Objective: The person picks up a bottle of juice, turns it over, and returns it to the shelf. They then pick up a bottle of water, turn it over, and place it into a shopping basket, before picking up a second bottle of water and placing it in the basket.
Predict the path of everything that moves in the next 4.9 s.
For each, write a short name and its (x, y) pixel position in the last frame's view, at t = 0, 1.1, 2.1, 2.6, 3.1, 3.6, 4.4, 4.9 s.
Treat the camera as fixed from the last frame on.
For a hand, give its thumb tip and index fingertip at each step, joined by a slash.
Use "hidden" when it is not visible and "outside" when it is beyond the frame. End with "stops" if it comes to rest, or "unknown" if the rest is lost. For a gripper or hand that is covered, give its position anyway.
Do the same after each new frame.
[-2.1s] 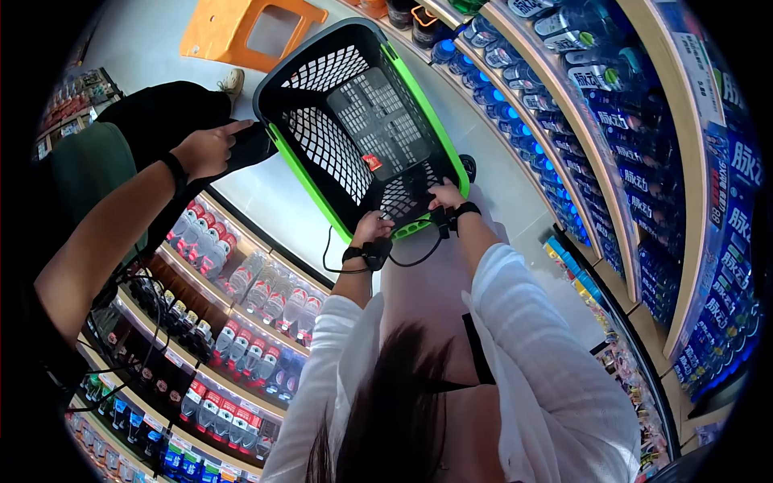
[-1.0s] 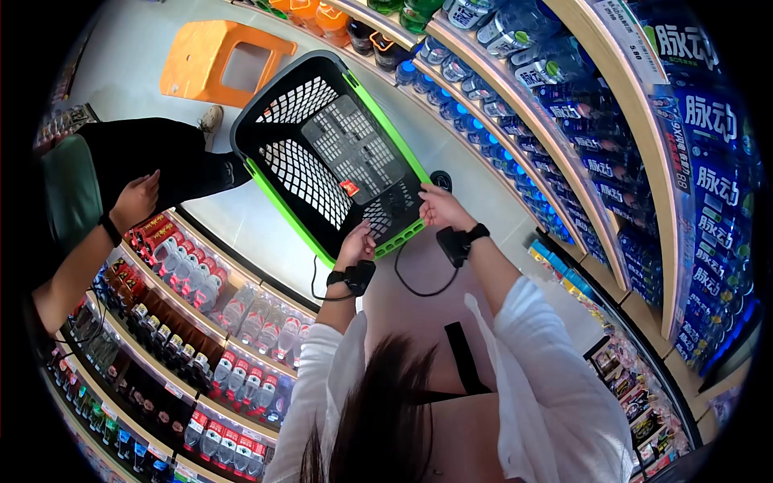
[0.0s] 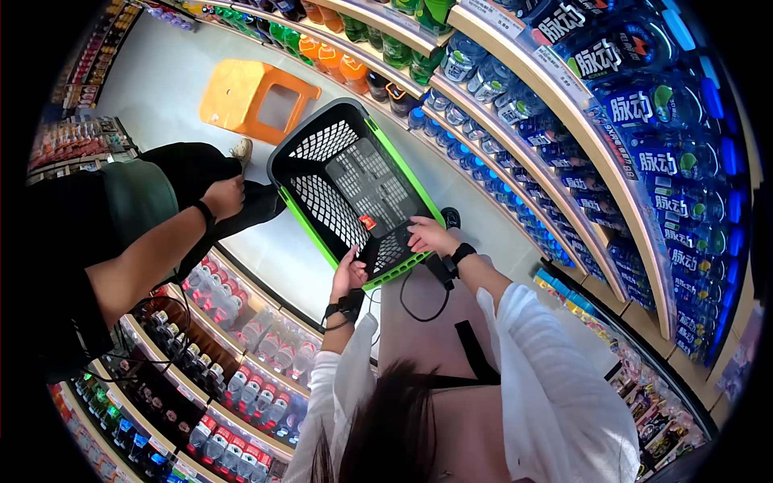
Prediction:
left hand: (350, 252)/(355, 246) (426, 190)/(424, 181) (446, 205)/(462, 199) (384, 237)/(386, 236) (367, 258)/(372, 257) (363, 266)/(368, 265) (370, 267)/(375, 266) (394, 234)/(400, 231)
right hand: (410, 227)/(411, 220) (494, 164)/(479, 155) (534, 168)/(524, 154) (506, 209)/(501, 206) (502, 203)/(485, 203) (488, 211)/(473, 208) (501, 224)/(486, 220) (526, 226)/(513, 221)

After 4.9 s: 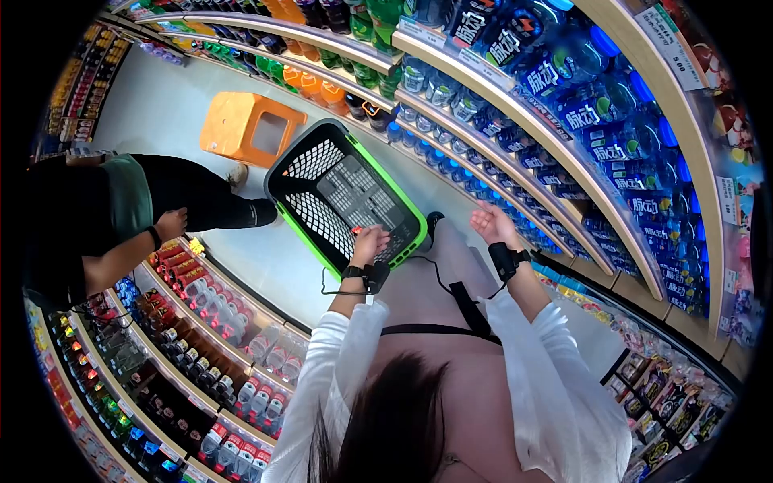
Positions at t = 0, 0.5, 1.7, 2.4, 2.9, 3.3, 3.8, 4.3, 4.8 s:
clear blue drink bottle with blue cap: (414, 76) (414, 76) (414, 76) (409, 75) (412, 73) (412, 82) (417, 122) (405, 195) (401, 209)
left hand: (376, 228)/(381, 226) (355, 242)/(359, 243) (359, 244)/(362, 242) (353, 251)/(356, 250) (361, 247)/(365, 245) (364, 247)/(367, 243) (378, 226)/(380, 221) (413, 209)/(388, 177) (412, 219)/(392, 198)
right hand: (489, 205)/(477, 203) (484, 199)/(475, 198) (443, 108)/(442, 98) (406, 55)/(404, 58) (398, 74)/(413, 68) (401, 90)/(413, 76) (416, 131)/(427, 113) (398, 203)/(402, 182) (396, 218)/(402, 197)

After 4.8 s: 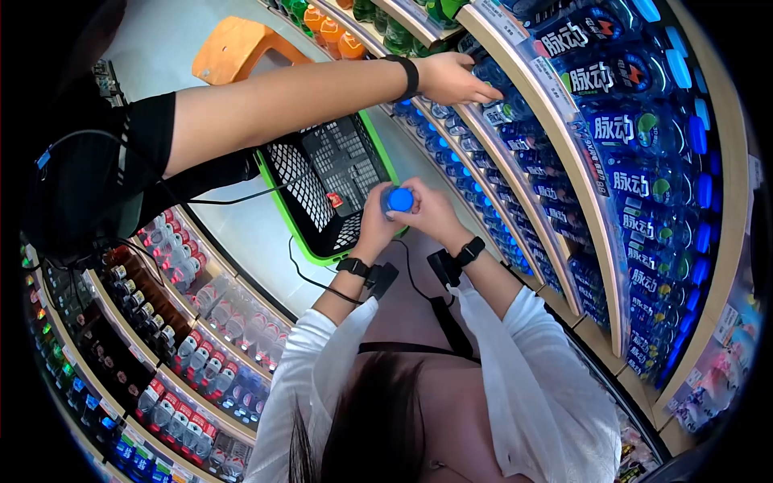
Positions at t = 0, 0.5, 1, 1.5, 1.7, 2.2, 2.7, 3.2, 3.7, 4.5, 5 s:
clear blue drink bottle with blue cap: (395, 199) (407, 213) (409, 219) (407, 216) (408, 220) (412, 224) (409, 221) stops
left hand: (407, 217)/(391, 186) (415, 230)/(403, 197) (415, 232)/(404, 200) (414, 234)/(405, 202) (415, 236)/(405, 205) (415, 239)/(409, 210) (413, 241)/(406, 215) (414, 242)/(409, 214) (416, 241)/(409, 213) (409, 233)/(410, 211) (415, 240)/(411, 209)
right hand: (393, 215)/(406, 192) (406, 222)/(418, 204) (405, 228)/(414, 209) (405, 229)/(408, 206) (405, 233)/(409, 212) (409, 236)/(414, 216) (410, 234)/(414, 214) (411, 235)/(422, 216) stops

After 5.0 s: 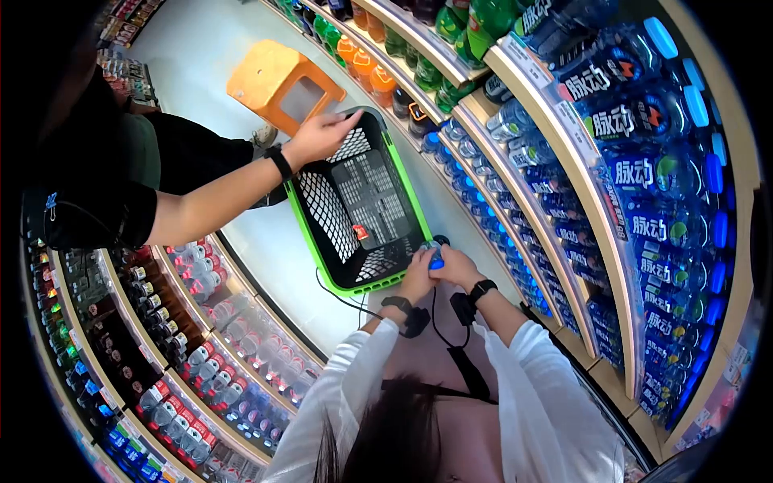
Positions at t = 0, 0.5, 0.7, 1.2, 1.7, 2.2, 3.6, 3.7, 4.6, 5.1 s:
clear blue drink bottle with blue cap: (432, 256) (430, 257) (430, 256) (431, 257) (434, 259) (429, 256) (375, 209) stops
clear blue drink bottle with lime label: (508, 121) (508, 121) (508, 121) (508, 121) (508, 121) (508, 121) (508, 121) (508, 121) (509, 117) (497, 136)
left hand: (436, 279)/(434, 249) (434, 276)/(432, 247) (420, 277)/(411, 250) (340, 232)/(365, 240) (433, 229)/(440, 228) (393, 269)/(398, 268) (346, 250)/(352, 246) (354, 240)/(360, 237) (517, 139)/(508, 100) (501, 164)/(495, 115)
right hand: (431, 271)/(444, 257) (428, 272)/(441, 256) (430, 274)/(440, 256) (432, 274)/(442, 258) (430, 272)/(440, 256) (430, 271)/(438, 253) (386, 219)/(392, 218) (414, 218)/(416, 217) (513, 238)/(505, 235) (515, 204)/(510, 198)

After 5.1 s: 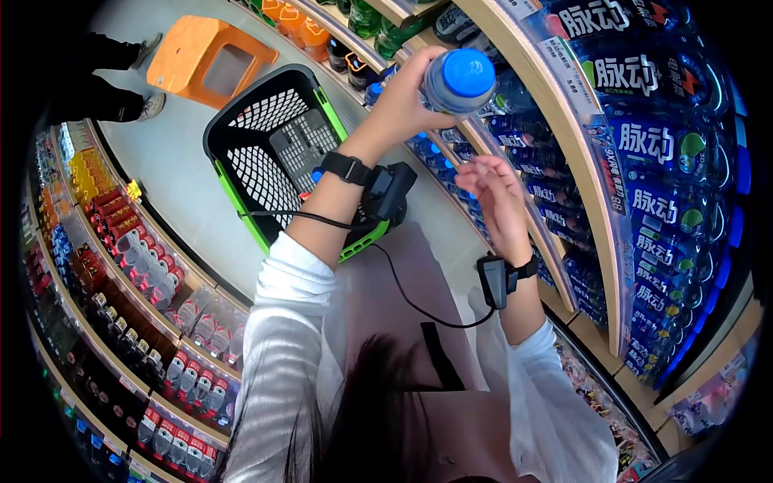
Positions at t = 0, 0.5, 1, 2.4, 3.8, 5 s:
clear blue drink bottle with lime label: (457, 82) (380, 183) (371, 199) (377, 205) (390, 209) (396, 207)
left hand: (463, 119)/(452, 55) (377, 179)/(381, 165) (342, 207)/(368, 205) (341, 224)/(379, 215) (399, 267)/(372, 226) (410, 263)/(379, 224)
right hand: (483, 168)/(476, 160) (385, 115)/(373, 119) (382, 126)/(363, 139) (401, 130)/(374, 140) (407, 143)/(382, 150) (417, 135)/(390, 141)

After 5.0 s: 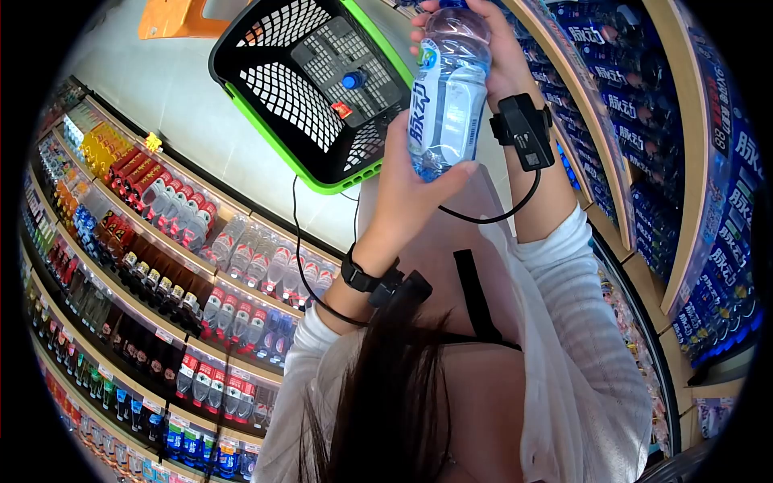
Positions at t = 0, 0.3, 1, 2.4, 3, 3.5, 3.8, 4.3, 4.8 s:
clear blue drink bottle with lime label: (448, 92) (448, 89) (447, 97) (454, 100) (453, 94) (433, 90) (431, 90) (423, 92) (415, 100)
left hand: (470, 167)/(425, 116) (470, 162)/(428, 113) (447, 152)/(430, 116) (433, 157)/(447, 117) (463, 157)/(440, 109) (453, 149)/(417, 102) (453, 150)/(415, 102) (443, 155)/(406, 107) (427, 164)/(403, 118)
right hand: outside/(433, 5) outside/(432, 7) (476, 1)/(434, 7) outside/(432, 3) outside/(429, 0) (445, 31)/(424, 34) (444, 30)/(423, 35) (447, 37)/(422, 44) (446, 47)/(414, 49)

